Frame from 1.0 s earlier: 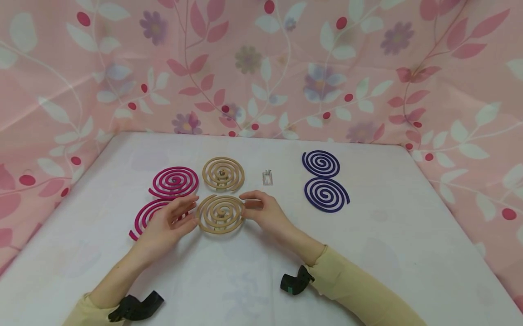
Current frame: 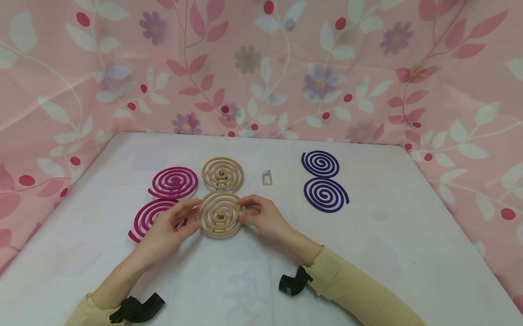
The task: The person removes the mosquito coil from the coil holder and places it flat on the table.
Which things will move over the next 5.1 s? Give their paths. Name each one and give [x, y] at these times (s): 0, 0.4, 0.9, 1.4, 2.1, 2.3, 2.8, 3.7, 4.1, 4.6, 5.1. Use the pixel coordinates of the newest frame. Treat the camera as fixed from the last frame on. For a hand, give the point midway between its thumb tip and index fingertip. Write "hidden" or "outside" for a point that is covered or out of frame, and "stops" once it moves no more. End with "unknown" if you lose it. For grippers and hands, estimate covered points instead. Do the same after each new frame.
beige mosquito coil: [220, 215] [220, 214] [219, 213] [219, 212] [220, 209] [222, 206] [250, 204] [301, 209] [324, 206] [328, 212] [329, 222]
left hand: [199, 213] [199, 213] [197, 211] [196, 211] [197, 209] [199, 206] [224, 202] [276, 204] [303, 202] [307, 207] [312, 216]
right hand: [236, 213] [235, 213] [234, 212] [236, 210] [238, 204] [241, 201] [269, 201] [320, 209] [343, 203] [349, 205] [347, 211]

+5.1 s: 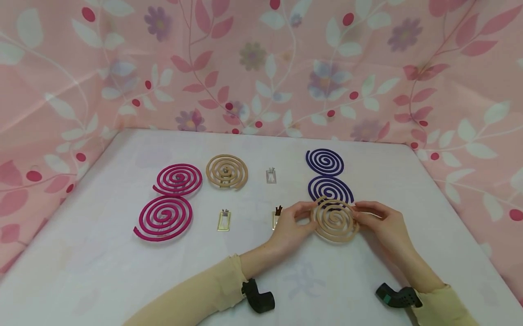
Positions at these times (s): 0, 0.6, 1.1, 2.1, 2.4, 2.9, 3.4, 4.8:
beige mosquito coil: [334, 221] [342, 229] [341, 231] stops
left hand: [317, 215] [324, 224] [324, 226] [322, 225] [321, 224] [258, 203] [205, 179] [203, 165]
right hand: [352, 210] [357, 212] [357, 215] [356, 217] [358, 212] [337, 190] [299, 166] [251, 161]

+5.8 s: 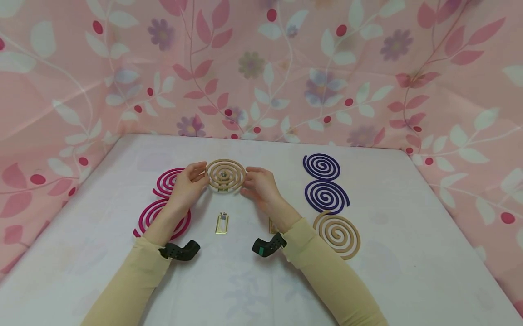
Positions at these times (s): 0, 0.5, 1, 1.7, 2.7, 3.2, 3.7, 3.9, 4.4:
beige mosquito coil: [226, 175] [226, 171] [225, 168] [261, 150] [311, 148] [334, 151] [353, 156] [354, 161] [357, 168]
left hand: [204, 170] [204, 168] [202, 165] [237, 145] [291, 148] [316, 153] [333, 157] [335, 163] [340, 170]
right hand: [243, 174] [243, 171] [242, 170] [277, 155] [328, 151] [352, 151] [375, 155] [377, 159] [380, 167]

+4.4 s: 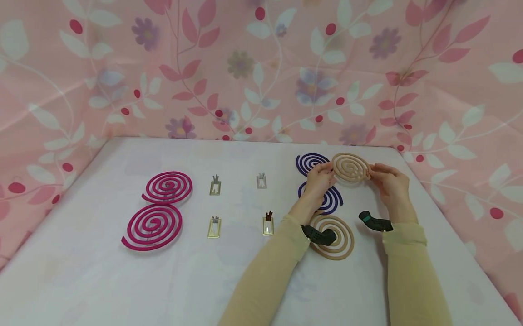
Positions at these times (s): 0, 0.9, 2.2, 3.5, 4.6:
left hand: [333, 169] [338, 175] [340, 179] [336, 146] [168, 190]
right hand: [373, 166] [374, 171] [373, 171] [360, 141] [247, 174]

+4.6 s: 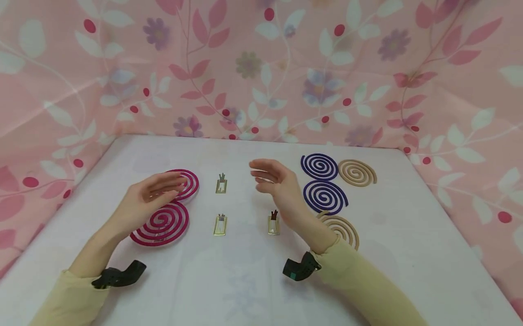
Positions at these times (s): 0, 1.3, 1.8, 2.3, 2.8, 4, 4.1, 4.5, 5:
magenta mosquito coil: [160, 223] [160, 223] [159, 224] [158, 224] [156, 224] [164, 218] [173, 215] [214, 203] [259, 198]
left hand: [176, 187] [138, 211] [138, 214] [135, 211] [135, 210] [138, 205] [147, 203] [186, 197] [234, 193]
right hand: [253, 173] [177, 219] [175, 225] [175, 224] [174, 222] [185, 214] [195, 210] [239, 197] [284, 192]

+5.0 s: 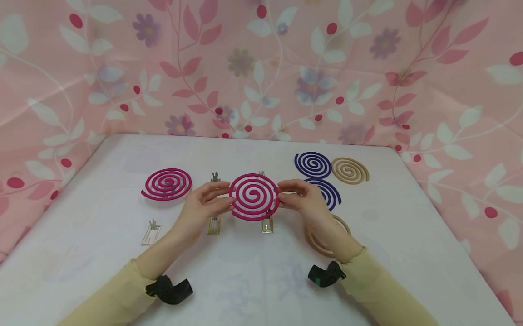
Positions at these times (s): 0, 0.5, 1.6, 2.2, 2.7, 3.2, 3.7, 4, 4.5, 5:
magenta mosquito coil: [253, 197] [288, 183] [348, 169] [356, 181] [358, 192] [363, 198] stops
left hand: [228, 192] [265, 177] [327, 164] [337, 180] [341, 193] [347, 200] [350, 203] [353, 204] [355, 207] [357, 208]
right hand: [278, 190] [310, 178] [368, 167] [378, 177] [377, 183] [379, 186] [380, 188] stops

